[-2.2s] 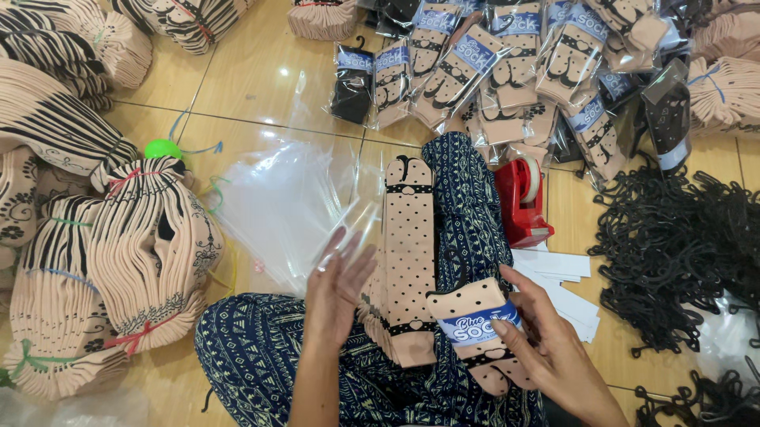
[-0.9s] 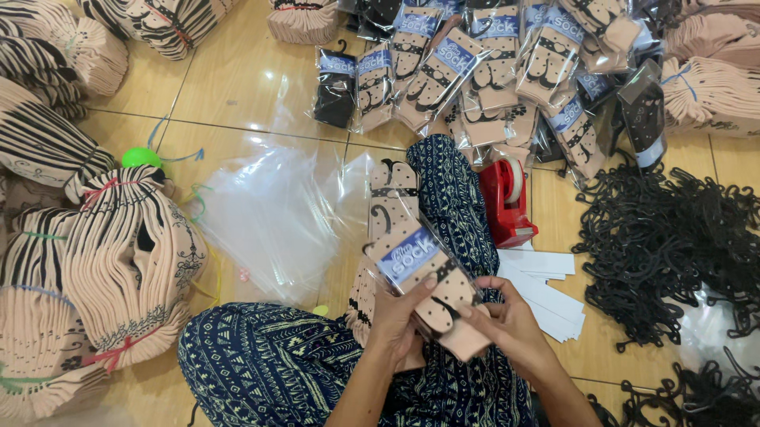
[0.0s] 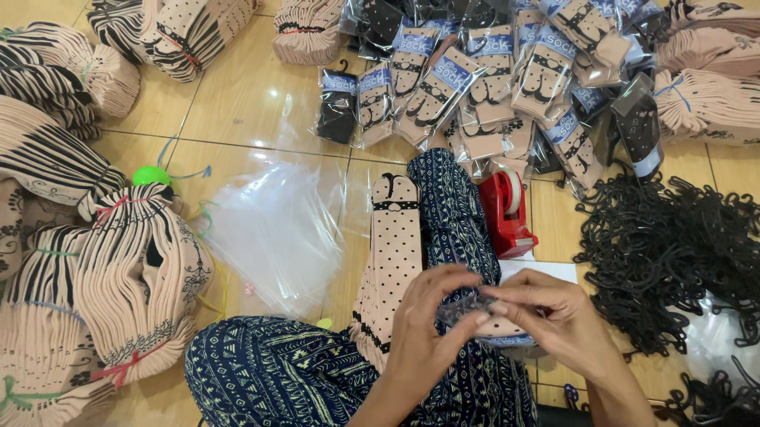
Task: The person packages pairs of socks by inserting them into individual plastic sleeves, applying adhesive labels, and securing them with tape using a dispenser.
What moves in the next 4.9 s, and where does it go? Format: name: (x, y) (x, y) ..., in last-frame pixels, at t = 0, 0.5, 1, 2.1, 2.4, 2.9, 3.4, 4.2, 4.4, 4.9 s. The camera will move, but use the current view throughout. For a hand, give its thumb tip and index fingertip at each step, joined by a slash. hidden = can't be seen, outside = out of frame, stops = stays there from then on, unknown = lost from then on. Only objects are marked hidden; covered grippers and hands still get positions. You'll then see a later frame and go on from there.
beige polka-dot sock pair: (499, 326) (498, 356) (465, 257) (458, 256) (455, 256) (468, 256) (464, 266) (412, 57) stops
clear plastic sleeve: (489, 323) (498, 356) (465, 257) (458, 256) (456, 258) (469, 258) (466, 268) (412, 57) stops
beige polka-dot sock pair: (397, 255) (397, 255) (397, 255) (397, 255) (397, 255) (397, 255) (397, 255) (400, 258) (400, 255) (414, 286)
left hand: (484, 315)/(476, 279) (471, 337)/(481, 322) (361, 273)/(365, 271) (440, 300)/(435, 308) (438, 279)/(429, 298) (446, 280)/(437, 295) (439, 275)/(429, 288) (390, 259)/(405, 254) (394, 258)/(413, 259) (390, 262)/(407, 267)
right hand: (495, 313)/(484, 285) (482, 332)/(481, 312) (547, 267)/(554, 234) (490, 320)/(499, 318) (510, 246)/(515, 247) (524, 257)/(528, 269) (492, 283)/(498, 258) (418, 197)/(419, 191) (417, 212)/(411, 204) (429, 298)/(421, 307)

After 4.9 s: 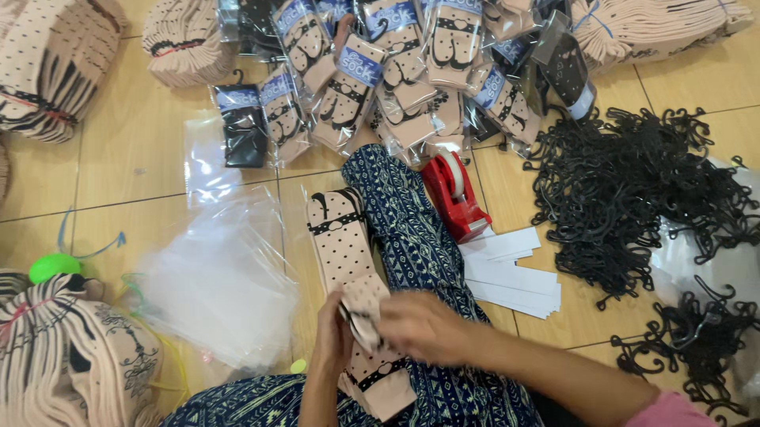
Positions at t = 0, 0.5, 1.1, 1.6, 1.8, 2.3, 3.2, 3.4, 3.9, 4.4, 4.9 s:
beige polka-dot sock pair: (368, 318) (369, 346) (376, 351) (363, 358) (452, 383) (463, 362) (465, 365) (469, 364) (478, 352) stops
black plastic hook: hidden hidden (359, 297) (332, 348) (390, 306) (435, 289) (428, 289) hidden hidden hidden hidden
blue and white paper label: hidden hidden hidden hidden hidden (505, 271) (450, 329) (452, 324) (458, 313) stops
left hand: (342, 289)/(362, 288) (360, 325)/(353, 317) (358, 309)/(351, 341) (398, 362)/(332, 323) (431, 368)/(414, 310) (431, 318)/(420, 301) (428, 335)/(433, 324) (437, 308)/(431, 312) (442, 304)/(436, 311) (445, 308)/(441, 314) (447, 303)/(444, 307)
right hand: (389, 322)/(382, 336) (557, 205)/(558, 201) (404, 281)/(387, 292) (396, 410)/(387, 336) (492, 267)/(483, 255) (525, 270)/(521, 264) (478, 323)/(470, 306) (467, 315)/(464, 315) (463, 219)/(475, 209) (461, 217)/(470, 211) (501, 245)/(503, 250)

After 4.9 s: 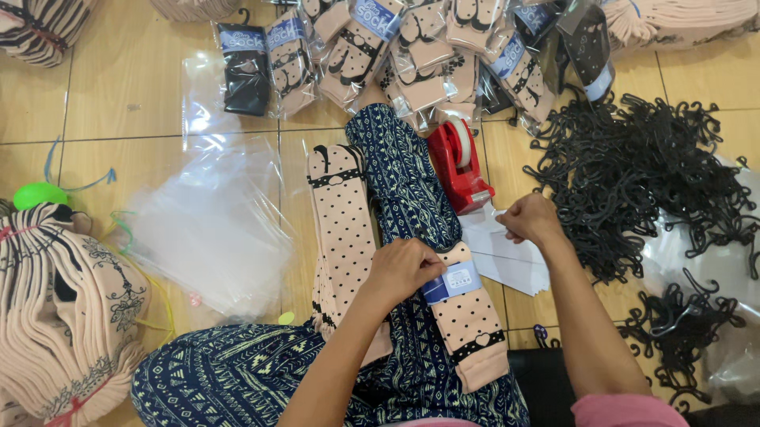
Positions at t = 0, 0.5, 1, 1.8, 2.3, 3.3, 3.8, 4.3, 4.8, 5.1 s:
beige polka-dot sock pair: (465, 318) (467, 317) (462, 294) (442, 344) (450, 326) (424, 296) (412, 271) (379, 233) (478, 311) (475, 329)
black plastic hook: hidden hidden hidden (375, 304) (387, 273) (378, 230) (356, 206) (319, 168) (446, 289) (439, 305)
blue and white paper label: (451, 282) (448, 282) (446, 277) (432, 328) (438, 310) (414, 284) (392, 247) (361, 219) (481, 322) (479, 335)
clear plastic sleeve: hidden hidden (228, 222) (331, 248) (348, 246) (387, 222) (385, 228) (375, 230) (478, 311) (475, 329)
left hand: (442, 268)/(438, 273) (440, 270)/(436, 272) (267, 247)/(259, 229) (336, 264)/(314, 230) (338, 258)/(342, 233) (398, 262)/(388, 232) (419, 268)/(406, 249) (435, 291)/(403, 274) (435, 288)/(430, 282) (441, 308)/(440, 302)
right hand: (501, 220)/(502, 226) (466, 281)/(486, 277) (433, 289)/(456, 263) (450, 322)/(434, 262) (453, 306)/(439, 249) (431, 280)/(435, 273) (441, 279)/(463, 257) (487, 277)/(481, 248) (463, 280)/(457, 271) (453, 294)/(452, 288)

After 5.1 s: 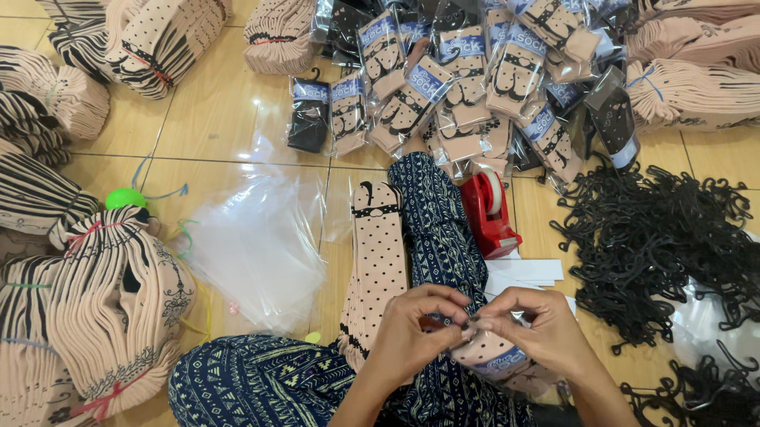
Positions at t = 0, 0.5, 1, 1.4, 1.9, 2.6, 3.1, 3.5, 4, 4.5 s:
beige polka-dot sock pair: (501, 358) (465, 276) (477, 327) (452, 244) (447, 251) (458, 266) (450, 246) (425, 67) stops
black plastic hook: (468, 329) (367, 292) hidden hidden hidden hidden hidden hidden hidden hidden
blue and white paper label: (505, 363) (428, 283) (474, 378) (445, 209) (448, 221) (466, 231) (470, 230) (405, 50) stops
clear plastic sleeve: (501, 358) (465, 276) (476, 308) (455, 255) (449, 253) (459, 268) (450, 246) (425, 67) stops
left hand: (471, 329)/(471, 323) (353, 296)/(356, 282) (412, 290)/(401, 229) (433, 307)/(436, 299) (421, 293)/(411, 310) (436, 300)/(424, 310) (412, 250)/(420, 261) (393, 268)/(393, 253) (375, 267)/(392, 263) (376, 270)/(396, 269)
right hand: (481, 321)/(480, 317) (526, 287)/(511, 257) (514, 264)/(492, 253) (495, 311)/(500, 305) (503, 233)/(508, 237) (454, 295)/(465, 287) (465, 289)/(439, 243) (419, 139)/(459, 116) (403, 208)/(396, 187) (383, 202)/(385, 189)

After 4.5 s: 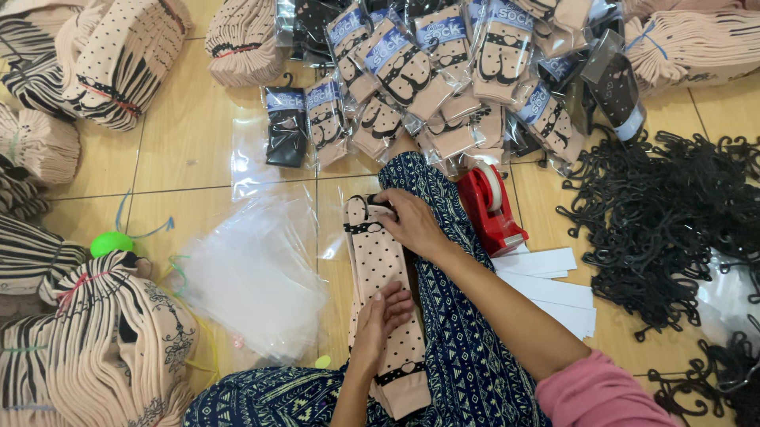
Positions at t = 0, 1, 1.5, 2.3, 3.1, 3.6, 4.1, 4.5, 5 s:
beige polka-dot sock pair: (386, 291) (395, 339) (403, 351) (408, 359) (406, 356) (410, 331) (482, 344) (487, 376) (498, 390)
black plastic hook: hidden (568, 211) (364, 299) (388, 276) (394, 286) (427, 278) (468, 267) (466, 291) (473, 301)
left hand: (378, 291)/(400, 284) (372, 304)/(380, 301) (395, 310)/(392, 337) (404, 317)/(395, 354) (392, 313)/(391, 340) (436, 341)/(377, 303) (487, 358)/(453, 320) (476, 376)/(462, 413) (466, 320)/(450, 311)
right hand: (376, 216)/(377, 202) (568, 217)/(574, 210) (365, 306)/(364, 299) (412, 283)/(394, 278) (415, 303)/(400, 302) (428, 307)/(438, 256) (472, 293)/(467, 265) (533, 301)/(545, 278) (541, 302)/(548, 277)

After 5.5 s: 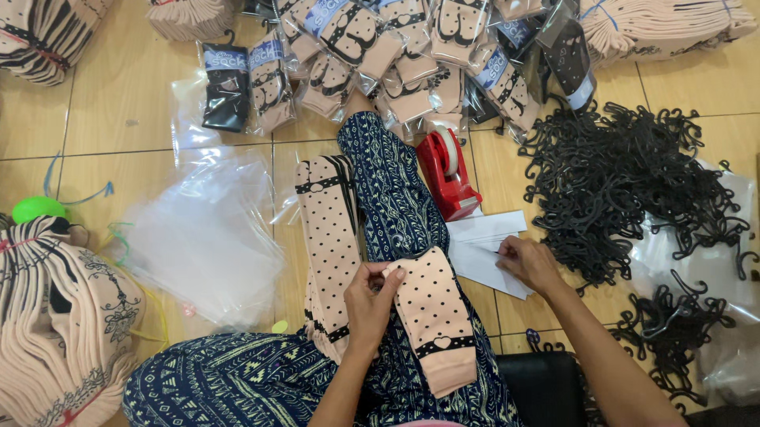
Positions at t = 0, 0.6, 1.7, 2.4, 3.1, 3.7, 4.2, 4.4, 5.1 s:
beige polka-dot sock pair: (432, 320) (439, 316) (442, 329) (447, 319) (447, 326) (445, 308) (436, 311) (435, 324) (402, 307)
black plastic hook: (407, 253) (423, 245) hidden hidden hidden hidden hidden (390, 280) (357, 251)
blue and white paper label: (489, 260) (478, 278) (433, 288) (436, 280) (425, 289) (425, 277) (429, 295) (429, 309) (388, 294)
clear plastic sleeve: hidden hidden hidden hidden hidden (226, 232) (261, 261) (299, 236) (359, 249)
left hand: (401, 271)/(390, 268) (418, 287)/(402, 245) (417, 276)/(412, 279) (423, 271)/(419, 274) (425, 274)/(422, 273) (266, 260)/(258, 246) (297, 279)/(279, 248) (315, 273)/(282, 237) (364, 286)/(350, 226)
right hand: (498, 264)/(502, 254) (457, 265)/(454, 261) (448, 277)/(440, 278) (464, 194)/(468, 193) (420, 284)/(435, 284) (410, 296)/(434, 267) (448, 292)/(443, 239) (449, 305)/(437, 259) (409, 286)/(420, 281)

